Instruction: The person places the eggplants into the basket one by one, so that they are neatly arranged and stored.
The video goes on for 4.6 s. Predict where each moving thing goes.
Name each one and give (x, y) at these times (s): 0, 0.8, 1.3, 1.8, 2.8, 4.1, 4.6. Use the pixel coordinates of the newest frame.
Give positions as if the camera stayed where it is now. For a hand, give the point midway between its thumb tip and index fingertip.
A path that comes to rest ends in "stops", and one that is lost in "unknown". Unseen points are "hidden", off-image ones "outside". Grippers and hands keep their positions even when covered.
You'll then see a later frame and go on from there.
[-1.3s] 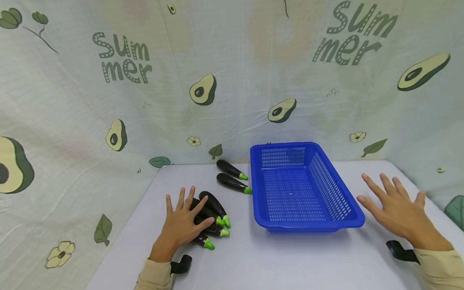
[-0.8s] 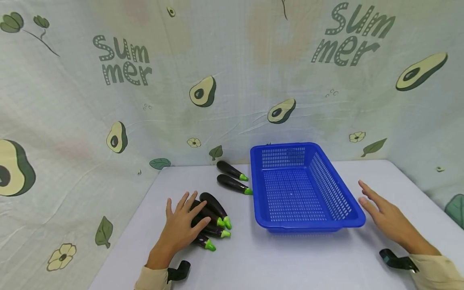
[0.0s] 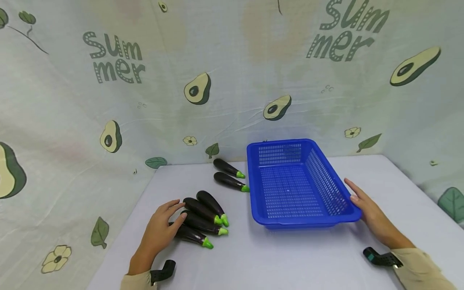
dark purple eggplant with green stem: (191, 235) (188, 233) (188, 233) (188, 233) (194, 222) (216, 199) (232, 186)
left hand: (184, 212) (182, 229) (183, 233) (183, 234) (186, 226) (212, 201) (228, 188)

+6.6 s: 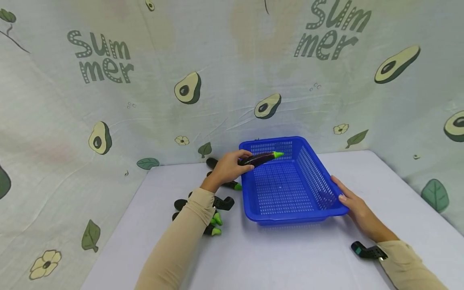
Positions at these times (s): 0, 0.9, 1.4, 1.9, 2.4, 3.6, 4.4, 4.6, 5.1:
dark purple eggplant with green stem: (260, 160) (272, 153) (277, 150) (278, 153) (281, 155) (278, 155) (273, 158) stops
left hand: (254, 162) (269, 155) (276, 152) (276, 153) (280, 156) (275, 156) (269, 159) stops

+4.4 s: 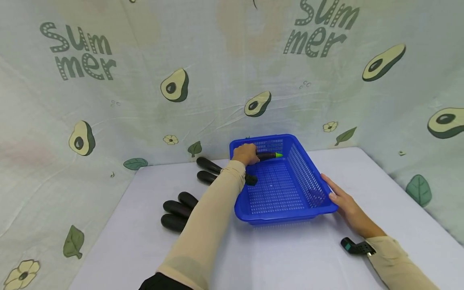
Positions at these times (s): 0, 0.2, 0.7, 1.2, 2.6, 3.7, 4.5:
left hand: (259, 157) (260, 159) (259, 160) (259, 160) (250, 155) (200, 185) (176, 208)

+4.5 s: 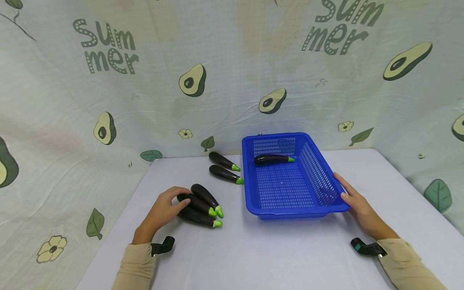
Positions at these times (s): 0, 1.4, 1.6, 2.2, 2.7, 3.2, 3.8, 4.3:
dark purple eggplant with green stem: (196, 217) (193, 223) (193, 223) (194, 223) (196, 222) (197, 218) (196, 212) (199, 201)
left hand: (189, 199) (182, 214) (182, 216) (183, 220) (186, 222) (186, 222) (184, 219) (187, 209)

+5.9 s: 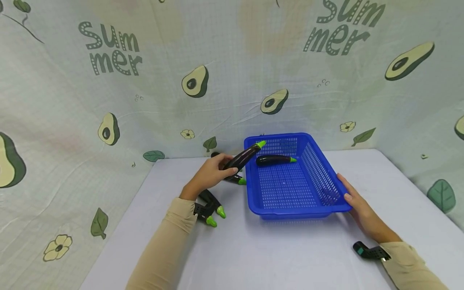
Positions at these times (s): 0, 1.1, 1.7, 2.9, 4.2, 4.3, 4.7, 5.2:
dark purple eggplant with green stem: (244, 157) (265, 142) (271, 138) (277, 147) (277, 160) (277, 168) stops
left hand: (237, 165) (260, 150) (269, 145) (274, 153) (271, 160) (271, 160) (278, 147) (263, 149)

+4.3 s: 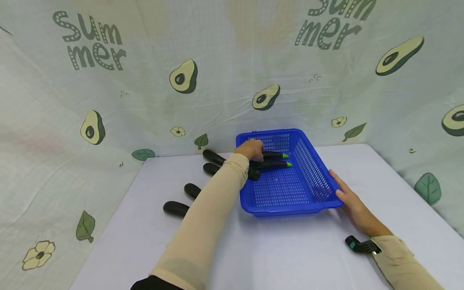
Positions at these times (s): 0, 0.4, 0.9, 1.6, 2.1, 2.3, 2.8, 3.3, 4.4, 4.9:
dark purple eggplant with green stem: (182, 211) (182, 211) (182, 211) (182, 211) (182, 211) (182, 211) (182, 211) (183, 212) (182, 213) (180, 200)
left hand: (264, 157) (270, 144) (255, 147) (211, 177) (195, 189) (189, 192) (175, 198) (172, 204) (173, 211) (170, 206)

